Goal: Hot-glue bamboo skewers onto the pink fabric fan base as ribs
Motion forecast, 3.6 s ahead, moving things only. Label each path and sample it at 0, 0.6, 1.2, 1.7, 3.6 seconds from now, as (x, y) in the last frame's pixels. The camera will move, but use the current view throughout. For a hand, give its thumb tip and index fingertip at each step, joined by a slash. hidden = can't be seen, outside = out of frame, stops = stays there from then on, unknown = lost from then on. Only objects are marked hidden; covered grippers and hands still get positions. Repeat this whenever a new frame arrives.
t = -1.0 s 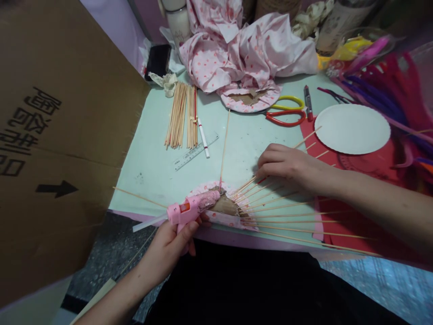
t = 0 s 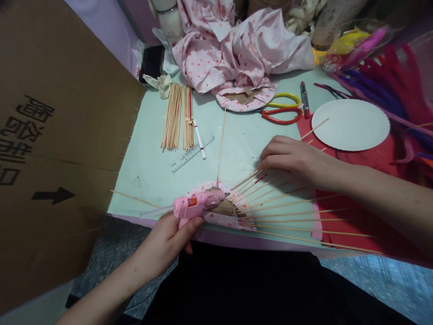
pink hot glue gun: (196, 203) (194, 206) (188, 208) (192, 206) (188, 207)
bamboo skewer: (278, 155) (279, 157) (269, 160) (263, 166) (259, 164)
left hand: (200, 216)/(193, 241) (198, 219)/(185, 249) (193, 221)/(188, 243) (196, 220)/(199, 230) (196, 216)/(202, 223)
right hand: (268, 166)/(260, 174) (267, 168)/(260, 175) (261, 169)/(255, 177) (254, 173)/(252, 181) (243, 185)/(241, 188)

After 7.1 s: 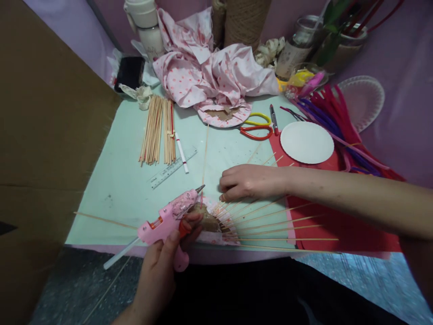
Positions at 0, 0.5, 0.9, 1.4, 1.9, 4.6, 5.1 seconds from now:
right hand: (228, 199)/(224, 201) (237, 191)/(235, 192) (234, 192)/(233, 191) (235, 190)/(231, 189) (227, 198)/(221, 204) (231, 186)/(219, 193) (329, 143)/(303, 141)

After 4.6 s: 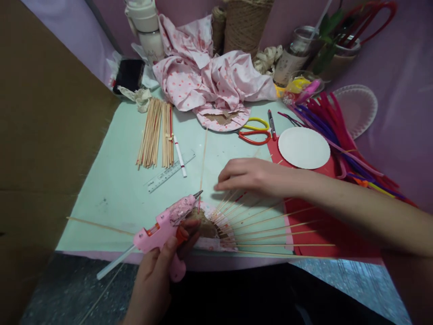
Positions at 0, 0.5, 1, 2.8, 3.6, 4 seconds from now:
pink hot glue gun: (166, 228) (164, 229) (168, 227) (177, 221) (149, 244) (150, 236)
left hand: (177, 231)/(191, 231) (171, 229)/(197, 226) (179, 229)/(197, 227) (184, 231)/(196, 233) (151, 246)/(180, 243) (179, 241)/(175, 243)
right hand: (230, 192)/(218, 198) (328, 152)/(302, 149) (244, 258)/(236, 201) (238, 200)/(227, 195) (178, 146)/(175, 144) (164, 134)/(165, 136)

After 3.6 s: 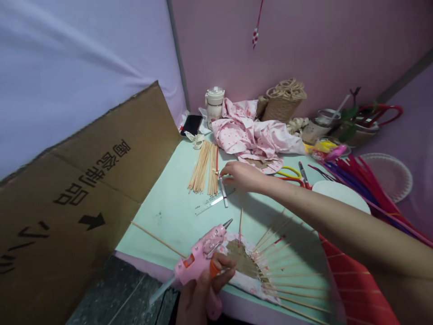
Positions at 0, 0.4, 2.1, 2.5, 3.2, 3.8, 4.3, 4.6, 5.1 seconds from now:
pink hot glue gun: (201, 257) (196, 252) (194, 250) (207, 252) (209, 241) (228, 242) (232, 245) (233, 245) (230, 242)
bamboo skewer: hidden hidden (279, 167) (302, 189) (300, 205) (304, 211) (305, 212) stops
left hand: (207, 259)/(224, 266) (223, 264)/(217, 266) (204, 255)/(218, 264) (224, 259)/(227, 266) (219, 251)/(223, 261) (234, 254)/(214, 279) (239, 258)/(216, 279) (240, 258)/(216, 279) (236, 254)/(213, 274)
right hand: (226, 177)/(222, 175) (214, 166)/(212, 167) (275, 175)/(284, 143) (303, 198)/(309, 162) (313, 210)/(304, 211) (305, 212)/(299, 214) (305, 214)/(299, 216) stops

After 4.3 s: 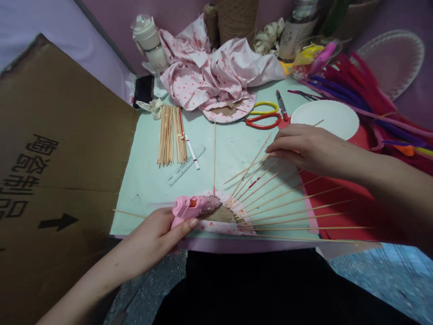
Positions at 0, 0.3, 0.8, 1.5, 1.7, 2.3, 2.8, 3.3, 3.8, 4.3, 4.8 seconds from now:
pink hot glue gun: (194, 208) (195, 208) (192, 206) (199, 202) (200, 200) (195, 199) (193, 204) (192, 205) (188, 208) (186, 206) (183, 206)
bamboo skewer: (273, 152) (273, 153) (274, 155) (277, 154) (278, 154) (277, 154) (276, 156) (275, 154) (260, 161) (244, 165) (240, 169)
left hand: (199, 218)/(182, 240) (200, 218)/(180, 240) (196, 215)/(179, 237) (203, 213)/(195, 226) (205, 211)/(200, 223) (198, 211)/(189, 229) (198, 213)/(191, 228) (197, 218)/(198, 224) (191, 218)/(184, 239) (189, 214)/(196, 231) (189, 213)/(202, 220)
right hand: (271, 153)/(268, 157) (271, 155)/(267, 159) (273, 156)/(269, 160) (276, 155)/(272, 160) (277, 155)/(273, 160) (276, 156)/(274, 160) (274, 158)/(271, 161) (273, 155)/(271, 159) (259, 158)/(257, 164) (244, 159)/(246, 163) (241, 159)/(242, 165)

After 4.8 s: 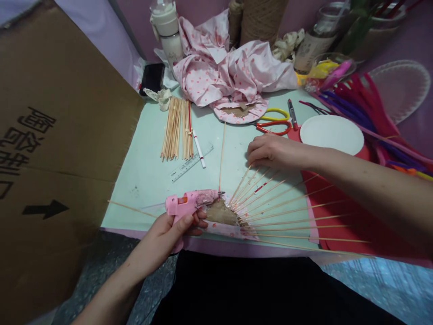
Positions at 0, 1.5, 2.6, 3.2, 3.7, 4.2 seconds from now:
pink hot glue gun: (189, 204) (187, 214) (178, 213) stops
left hand: (198, 211)/(207, 219) (194, 218)/(207, 224) (187, 216)/(202, 218) stops
right hand: (250, 162)/(249, 167) (234, 193)/(235, 196) (237, 194)/(242, 196) (237, 182)/(237, 185) (231, 196)/(234, 199) (233, 194)/(238, 201)

